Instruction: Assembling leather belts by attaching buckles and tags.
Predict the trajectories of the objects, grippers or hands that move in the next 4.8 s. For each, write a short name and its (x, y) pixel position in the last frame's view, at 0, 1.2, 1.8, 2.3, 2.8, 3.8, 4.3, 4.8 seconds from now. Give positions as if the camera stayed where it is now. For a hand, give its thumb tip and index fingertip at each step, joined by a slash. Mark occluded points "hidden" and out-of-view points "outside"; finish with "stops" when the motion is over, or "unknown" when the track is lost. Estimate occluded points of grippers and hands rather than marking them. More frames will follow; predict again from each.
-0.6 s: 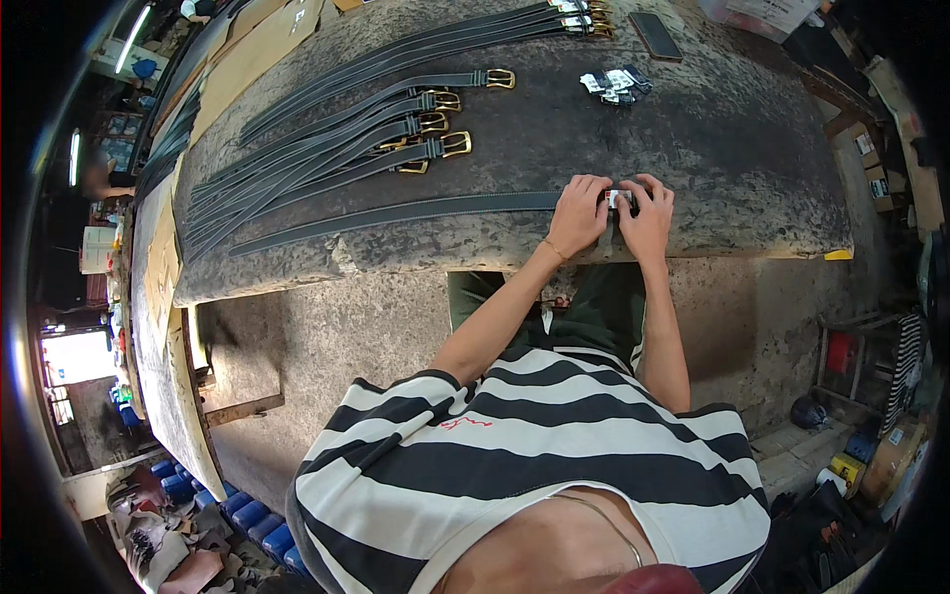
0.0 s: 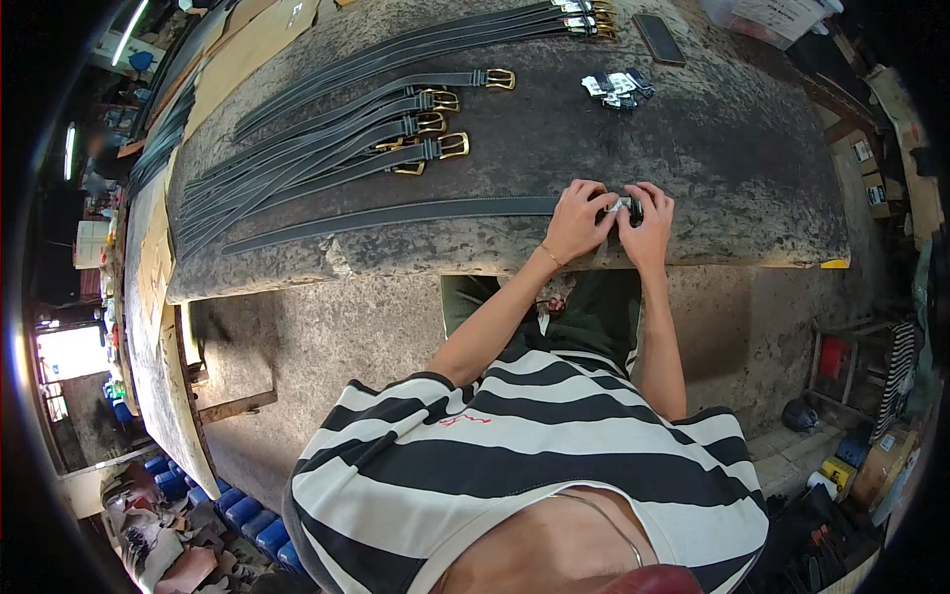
dark gray leather belt with gold buckle: (433, 208) (420, 210) (417, 210) (422, 209) (398, 207) (414, 212) stops
left hand: (611, 214)/(612, 198) (614, 216)/(613, 198) (616, 210)/(613, 195) (623, 217)/(610, 192) (617, 201)/(604, 188) (166, 521)/(165, 542) (166, 522)/(167, 533) (272, 222)/(262, 200)
right hand: (624, 209)/(629, 190) (632, 210)/(634, 193) (628, 207)/(632, 191) (640, 203)/(646, 193) (640, 184)/(649, 175) unknown

